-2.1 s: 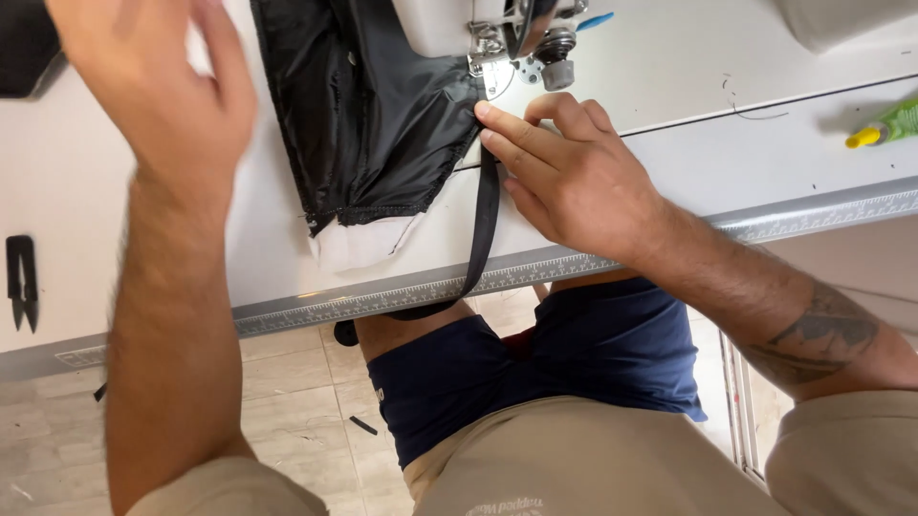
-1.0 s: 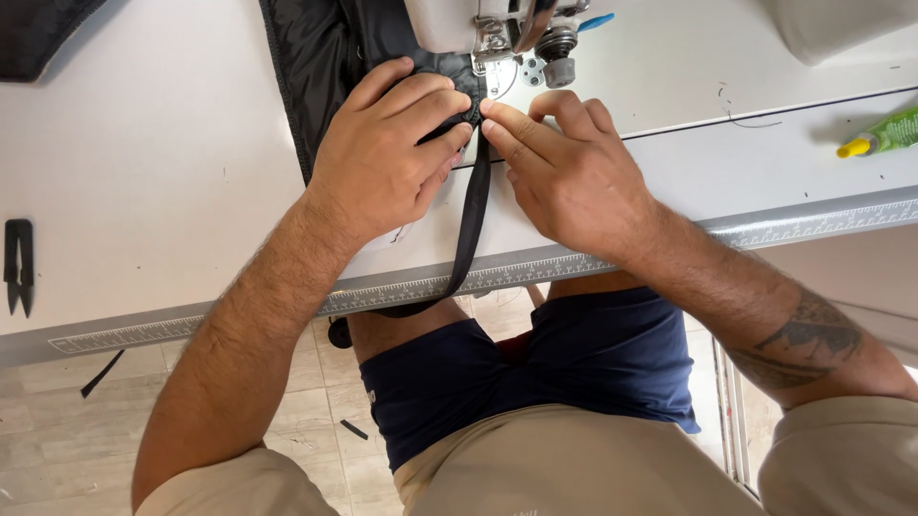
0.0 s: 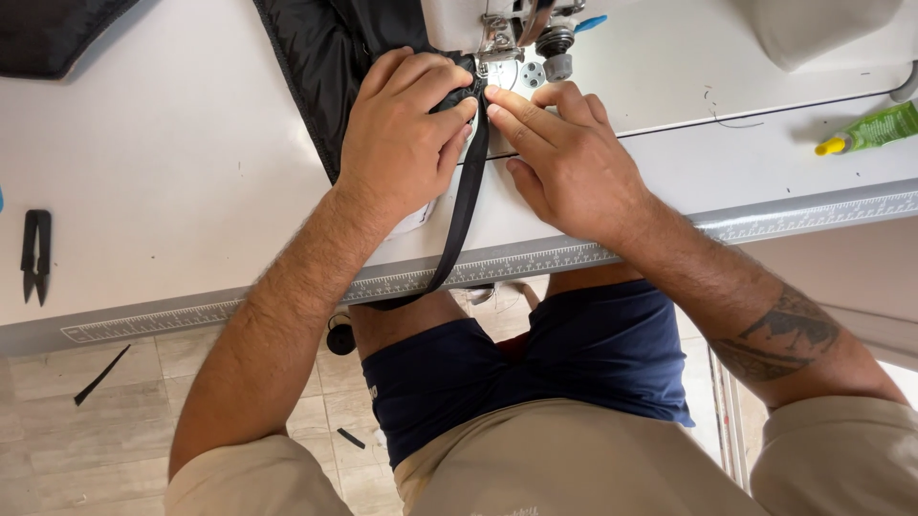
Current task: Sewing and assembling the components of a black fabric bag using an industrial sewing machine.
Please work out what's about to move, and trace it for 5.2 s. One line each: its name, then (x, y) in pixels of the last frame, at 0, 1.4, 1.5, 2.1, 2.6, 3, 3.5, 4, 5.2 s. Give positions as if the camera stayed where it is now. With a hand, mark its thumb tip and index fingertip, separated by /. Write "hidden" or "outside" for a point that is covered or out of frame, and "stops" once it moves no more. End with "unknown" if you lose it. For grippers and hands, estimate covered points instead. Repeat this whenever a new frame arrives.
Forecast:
black padded fabric panel: (344, 64) (358, 89) (358, 90) (356, 78) (358, 74) (354, 74) (357, 66) (348, 75) (362, 91)
black binding tape: (465, 208) (508, 215) (510, 215) (506, 212) (478, 219) (475, 226) (474, 226) (468, 229) (510, 253)
left hand: (465, 115)/(470, 111) (434, 155)/(484, 99) (436, 160)/(485, 106) (445, 160)/(491, 119) (435, 150)/(480, 129) (436, 158)/(478, 132) (438, 154)/(477, 128) (446, 157)/(476, 124) (448, 147)/(484, 130)
right hand: (516, 160)/(492, 111) (519, 255)/(501, 236) (520, 258)/(505, 241) (528, 139)/(499, 120) (523, 147)/(486, 122) (533, 144)/(489, 119) (532, 143)/(485, 116) (530, 139)/(488, 110) (525, 266)/(510, 255)

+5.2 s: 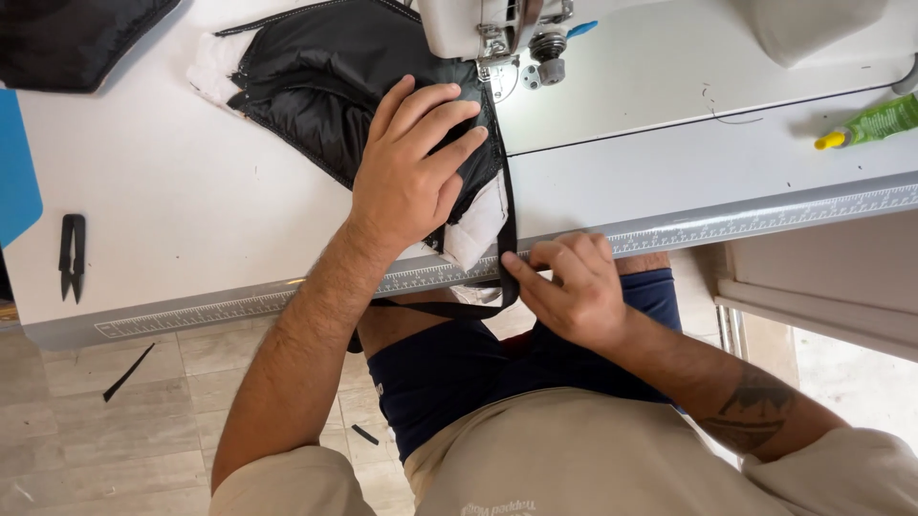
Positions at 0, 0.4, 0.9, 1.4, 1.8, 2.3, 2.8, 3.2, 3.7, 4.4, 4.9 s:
black padded fabric panel: (366, 100) (370, 101) (368, 96) (371, 95) (372, 92) (373, 90) (372, 92) (371, 94) (371, 95) (363, 64) (370, 69)
black binding tape: (509, 251) (509, 253) (507, 224) (509, 225) (510, 222) (513, 224) (511, 222) (516, 227) (515, 225) (508, 218) (511, 230)
left hand: (448, 150)/(482, 134) (455, 151)/(486, 132) (468, 152)/(492, 136) (470, 159)/(494, 142) (480, 168)/(495, 161) (471, 164)/(485, 155) (476, 174)/(487, 169) (478, 171)/(484, 145) (480, 176)/(480, 132) (477, 155)/(481, 130) (480, 174)/(491, 163)
right hand: (524, 263)/(509, 252) (524, 274)/(509, 267) (532, 153)/(495, 145) (534, 144)/(505, 136) (530, 145)/(497, 142) (535, 139)/(502, 131) (531, 144)/(498, 137) (522, 152)/(486, 126) (521, 153)/(484, 126) (523, 190)/(512, 181) (536, 231)/(522, 217)

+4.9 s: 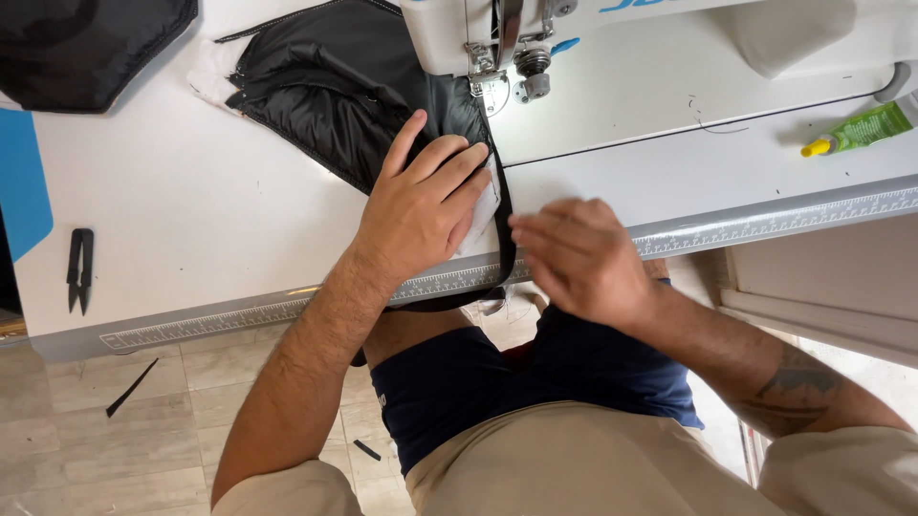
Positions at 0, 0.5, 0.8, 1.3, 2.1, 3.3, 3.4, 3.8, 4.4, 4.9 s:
black padded fabric panel: (370, 89) (364, 88) (363, 83) (361, 80) (364, 73) (355, 67) (355, 71) (353, 60) stops
black binding tape: (506, 241) (501, 235) (500, 230) (495, 234) (506, 229) (497, 229) stops
left hand: (476, 186)/(487, 176) (475, 182)/(484, 174) (475, 186)/(477, 171) (480, 195)/(474, 163) (480, 168)/(480, 142) (476, 169)/(473, 155) (476, 170)/(474, 155) (472, 165)/(471, 142) (475, 111)/(461, 125) (488, 125)/(473, 143)
right hand: (531, 241)/(518, 228) (509, 177)/(486, 153) (512, 165)/(483, 147) (507, 164)/(480, 135) (515, 236)/(508, 228) (521, 170)/(496, 156) (520, 173)/(497, 159) (509, 171)/(489, 152) stops

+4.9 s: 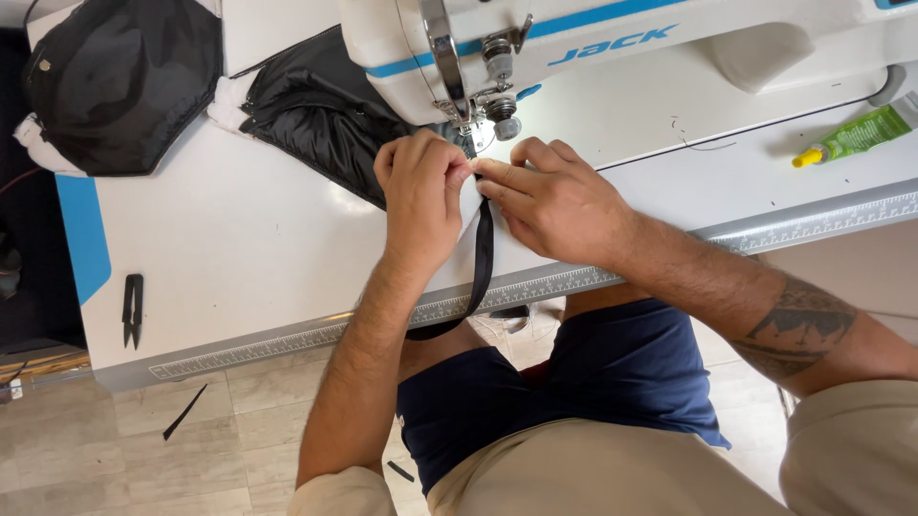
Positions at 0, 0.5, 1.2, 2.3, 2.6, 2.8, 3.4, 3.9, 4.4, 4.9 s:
black padded fabric panel: (350, 115) (347, 107) (347, 111) (339, 112) (339, 111) (340, 111) (338, 111) (338, 104) (328, 103) (328, 92)
black binding tape: (483, 255) (482, 254) (479, 255) (469, 251) (477, 242) (478, 243) (474, 245) (469, 249) (465, 247) (457, 244)
left hand: (471, 160)/(460, 176) (464, 182)/(461, 175) (482, 197)/(461, 168) (459, 170)/(451, 161) (460, 177)/(454, 158) (452, 176)/(463, 159) (466, 177)/(451, 194) (466, 180)/(453, 186) (460, 175)/(458, 169) (461, 168)/(457, 161)
right hand: (503, 202)/(474, 179) (503, 203)/(472, 180) (502, 196)/(469, 173) (492, 187)/(470, 177) (512, 177)/(487, 170) (504, 179)/(485, 173) stops

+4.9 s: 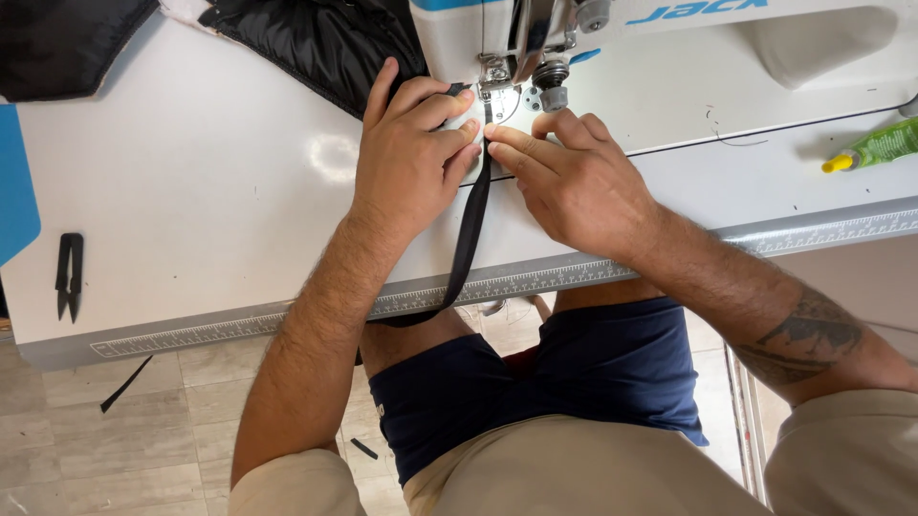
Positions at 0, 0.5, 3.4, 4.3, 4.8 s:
black padded fabric panel: (333, 36) (334, 31) (279, 207) (262, 242) (270, 216)
black binding tape: (470, 229) (475, 227) (434, 349) (452, 343) (452, 343)
black thread snips: (69, 274) (69, 274) (69, 274) (514, 408) (553, 372)
left hand: (478, 144)/(475, 136) (454, 147)/(484, 131) (429, 314)/(439, 306) (525, 477)/(491, 456) (398, 226)/(426, 197)

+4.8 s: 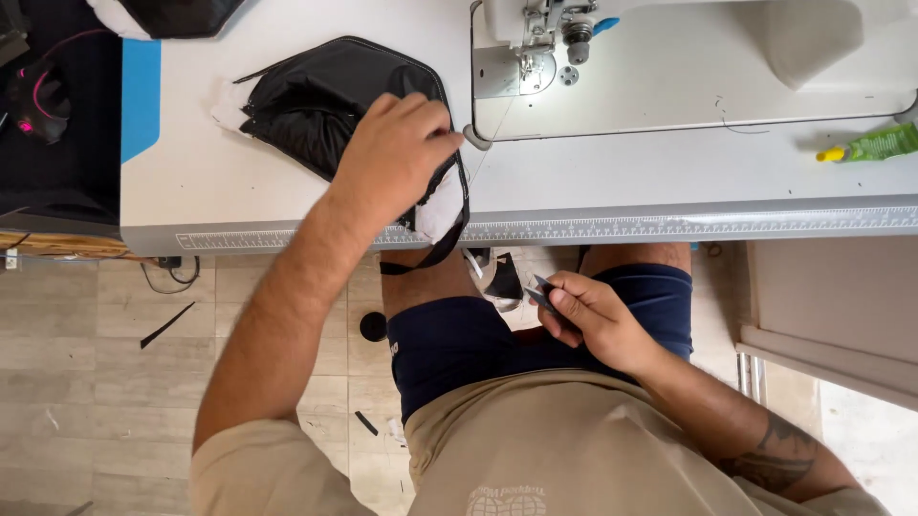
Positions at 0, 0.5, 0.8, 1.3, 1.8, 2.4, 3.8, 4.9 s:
black padded fabric panel: (344, 122) (347, 114) (353, 131) (352, 138) (354, 152) (331, 168) (346, 161) (353, 159)
black binding tape: (445, 247) (445, 247) (445, 247) (445, 247) (445, 247) (445, 247) (445, 247) (333, 262)
black thread snips: (549, 301) (550, 218) (494, 148) (471, 142) (568, 177) (574, 192) (522, 158) hidden
left hand: (438, 158)/(464, 134) (443, 116)/(445, 128) (442, 122)/(446, 131) (445, 126)/(447, 133) (490, 303)/(506, 308) (473, 182)/(441, 180) (501, 129)/(495, 83) (325, 275)/(297, 262)
right hand: (551, 292)/(551, 318) (559, 235)/(568, 265) (493, 170)/(505, 149) (460, 153)/(477, 147) (575, 182)/(563, 183) (563, 196)/(566, 181) (509, 168)/(514, 168) (478, 272)/(469, 273)

